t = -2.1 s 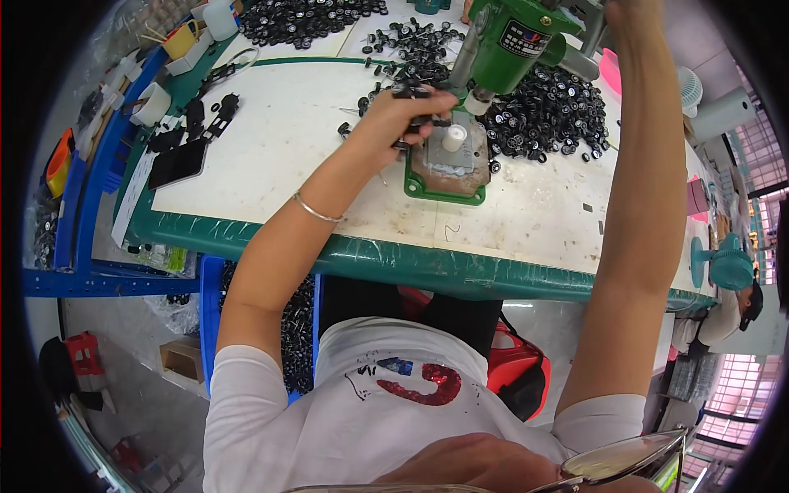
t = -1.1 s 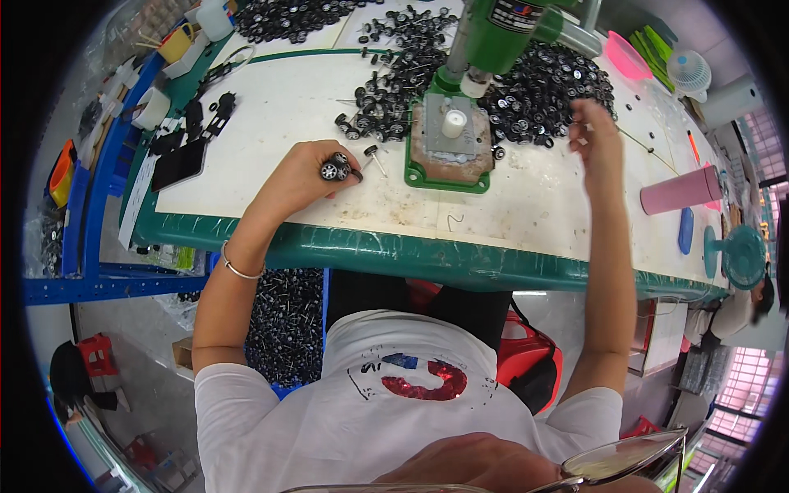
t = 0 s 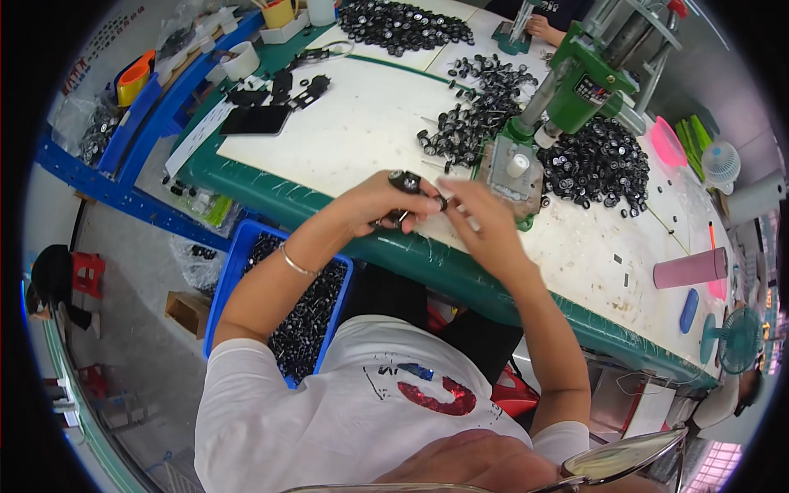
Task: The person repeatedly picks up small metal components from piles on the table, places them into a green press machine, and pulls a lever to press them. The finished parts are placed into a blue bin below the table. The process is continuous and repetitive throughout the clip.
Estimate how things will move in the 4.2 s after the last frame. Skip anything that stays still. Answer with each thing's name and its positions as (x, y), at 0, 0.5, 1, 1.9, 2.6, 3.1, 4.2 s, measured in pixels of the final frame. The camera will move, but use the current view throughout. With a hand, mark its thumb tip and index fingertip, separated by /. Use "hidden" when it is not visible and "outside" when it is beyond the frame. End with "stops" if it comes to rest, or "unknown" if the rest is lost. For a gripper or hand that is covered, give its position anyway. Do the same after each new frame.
metal press lever with red knob: (656, 64) (656, 64) (656, 64) (656, 64) (654, 94) (652, 104) (647, 104)
metal axle with black wheel: (440, 203) (451, 197) (474, 209) (534, 151) stops
left hand: (429, 205)/(428, 199) (246, 289)/(247, 263) (460, 214)/(466, 205) (530, 158)/(531, 151) (531, 160)/(533, 155) (530, 158)/(533, 151) (531, 155)/(533, 148)
right hand: (454, 210)/(447, 186) (454, 210)/(448, 214) (472, 224)/(460, 237) (677, 111)/(648, 101) unknown

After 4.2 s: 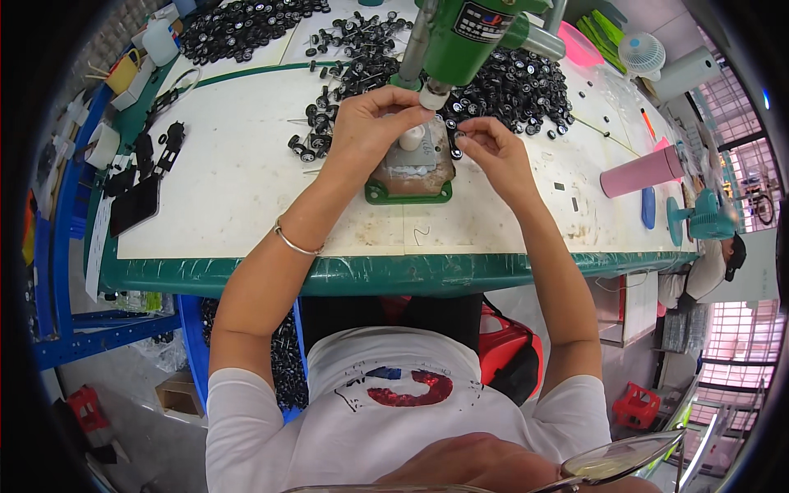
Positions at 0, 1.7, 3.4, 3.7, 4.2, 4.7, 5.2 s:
metal axle with black wheel: (425, 113) (428, 116) (283, 123) (316, 172) (327, 140) (354, 111) (370, 117)
small black toy wheel: (461, 136) (419, 134) hidden hidden hidden hidden hidden
metal axle with black wheel: hidden hidden (329, 169) (333, 167) (371, 148) (396, 98) (413, 108)
small black toy wheel: hidden hidden hidden hidden (459, 166) (418, 128) (416, 131)
left hand: (424, 115)/(424, 105) (426, 121)/(427, 114) (316, 128)/(314, 124) (330, 177)/(325, 161) (361, 154)/(362, 139) (394, 110)/(388, 100) (409, 120)/(406, 111)

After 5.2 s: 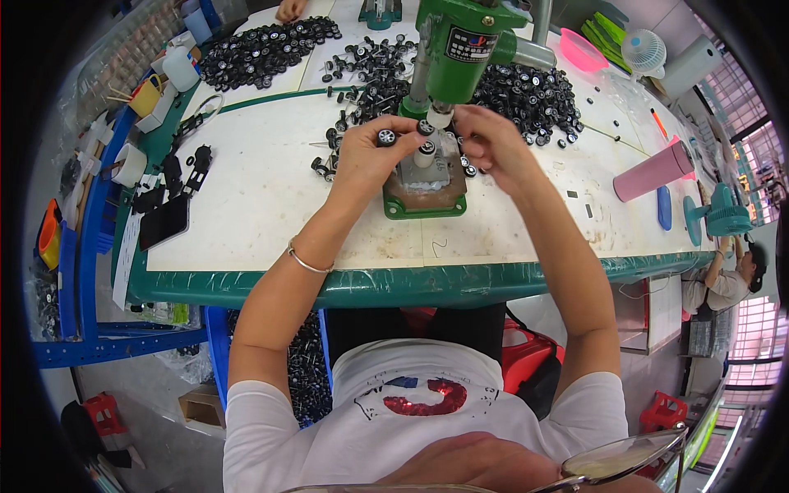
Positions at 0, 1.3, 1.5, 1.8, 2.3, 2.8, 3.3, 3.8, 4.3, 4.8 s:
metal press lever with red knob: (541, 18) (569, 28) (560, 26) (556, 4) (541, 18) (541, 18) (541, 18) (541, 18) (541, 18) (553, 5)
metal axle with black wheel: (386, 138) (397, 139) (406, 139) (379, 120) (320, 157) (332, 184) (332, 188) (344, 143) (389, 138) (400, 130)
metal axle with black wheel: (424, 128) (431, 137) (434, 139) (394, 114) (334, 153) (348, 180) (344, 186) (355, 135) (400, 129) (418, 124)
small black toy wheel: (427, 148) (427, 148) (419, 144) (408, 139) hidden hidden hidden hidden hidden hidden
metal axle with black wheel: hidden hidden hidden hidden hidden hidden (357, 191) (393, 130) (426, 135) (440, 130)
small black toy wheel: hidden hidden hidden hidden hidden (474, 165) (465, 153) (424, 148) stops
left hand: (422, 139)/(418, 131) (433, 141)/(433, 129) (439, 141)/(436, 124) (413, 120)/(413, 111) (351, 164)/(348, 157) (358, 186)/(349, 177) (352, 190)/(342, 188) (390, 146)/(386, 138) (431, 141)/(424, 139) (439, 136)/(436, 131)
right hand: (462, 116)/(449, 110) (683, 6)/(674, 35) outside outside (541, 89)/(533, 92) (476, 179)/(479, 168) (468, 161)/(472, 149) (433, 157)/(427, 139) (494, 98)/(489, 85) outside

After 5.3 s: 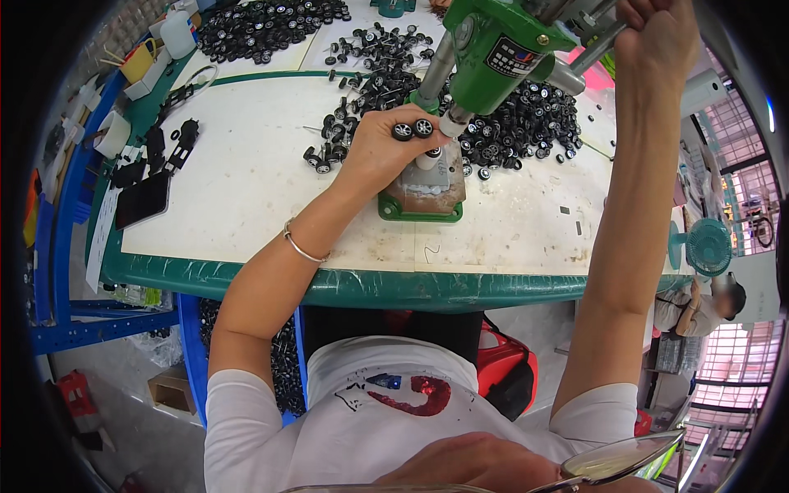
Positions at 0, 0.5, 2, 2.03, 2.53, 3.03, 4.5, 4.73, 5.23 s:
metal press lever with red knob: (604, 43) (629, 72) (584, 36) (584, 36) (584, 36) (584, 36) (648, 70) (614, 33) (591, 17)
metal axle with black wheel: (402, 132) (400, 138) (329, 141) (330, 140) (349, 129) (397, 126) (405, 131) (405, 128) (319, 98)
metal axle with black wheel: (423, 128) (419, 133) (346, 139) (347, 136) (367, 128) (412, 125) (417, 131) (420, 126) (330, 116)
metal axle with black wheel: (444, 134) (438, 140) (342, 173) (344, 171) (364, 162) hidden hidden hidden (331, 134)
metal axle with black wheel: hidden hidden (369, 129) (370, 125) (401, 122) (428, 124) (435, 126) (433, 125) (341, 122)
small black toy wheel: hidden hidden (478, 151) (470, 149) (431, 149) (431, 152) (431, 152) (431, 152) hidden
left hand: (444, 143)/(439, 132) (441, 146)/(440, 132) (373, 148)/(372, 149) (377, 141)/(377, 143) (403, 130)/(406, 121) (446, 143)/(440, 128) (448, 144)/(443, 129) (442, 139)/(440, 131) (350, 76)/(352, 81)

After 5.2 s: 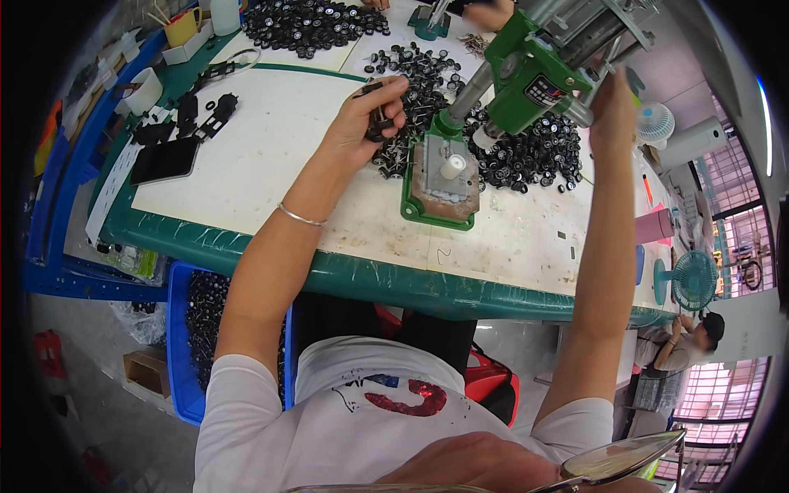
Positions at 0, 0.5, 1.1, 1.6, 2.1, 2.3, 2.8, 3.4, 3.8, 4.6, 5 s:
metal press lever with red knob: (607, 68) (619, 31) stops
metal axle with black wheel: (370, 99) (222, 280) hidden hidden hidden hidden hidden hidden hidden hidden hidden
metal axle with black wheel: (376, 116) (233, 283) hidden hidden hidden hidden hidden hidden hidden hidden hidden
metal axle with black wheel: (374, 132) (230, 273) hidden hidden hidden hidden hidden hidden hidden hidden hidden
pile of black wheels with axles: (417, 99) (417, 99) (417, 99) (417, 99) (413, 116) (410, 118) (394, 126) (384, 147) (395, 131) stops
metal axle with black wheel: hidden hidden hidden hidden hidden hidden hidden hidden hidden (334, 146) (412, 122)
left hand: (402, 85)/(401, 90) (248, 310)/(250, 288) (322, 105)/(324, 91) (424, 46)/(418, 48) (458, 74)/(456, 70) (440, 78)/(445, 75) (396, 78)/(398, 90) (409, 103)/(400, 95) (358, 116)/(352, 99) (328, 154)/(327, 143) (406, 120)/(403, 109)
right hand: (609, 63)/(594, 66) (514, 184)/(514, 182) (510, 190)/(511, 189) (511, 202)/(512, 195) (557, 229)/(560, 234) (519, 213)/(518, 200) (508, 190)/(509, 190) (500, 189)/(502, 188) (499, 192)/(500, 192) (501, 187)/(508, 177) (504, 183)/(511, 173)

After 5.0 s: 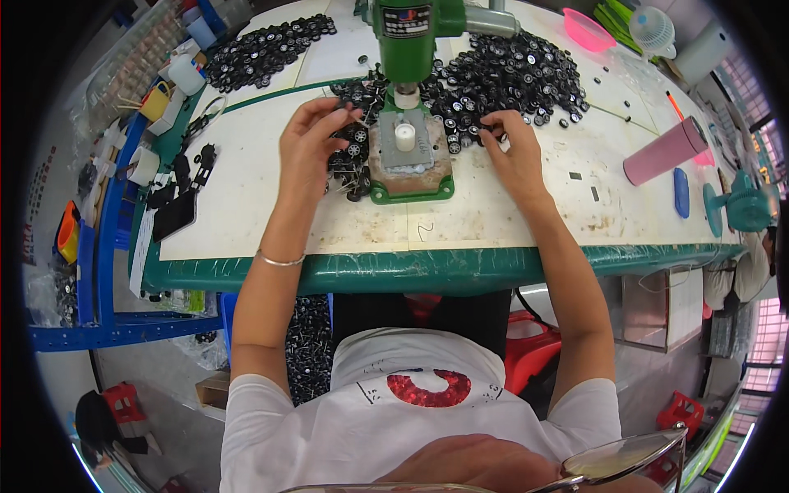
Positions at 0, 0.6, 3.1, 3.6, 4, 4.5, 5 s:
metal press lever with red knob: (497, 5) (497, 5) hidden outside outside outside outside
metal axle with black wheel: (349, 111) (384, 108) (411, 119) (411, 121) (403, 117) (338, 174) (356, 173)
small black toy wheel: (486, 128) (404, 132) (405, 135) (405, 135) hidden hidden hidden
left hand: (339, 113)/(337, 103) (386, 118)/(387, 95) (413, 122)/(412, 118) (413, 125)/(411, 105) (408, 119)/(407, 102) (351, 182)/(346, 174) (356, 182)/(352, 176)
right hand: (484, 134)/(486, 121) (413, 136)/(408, 124) unknown

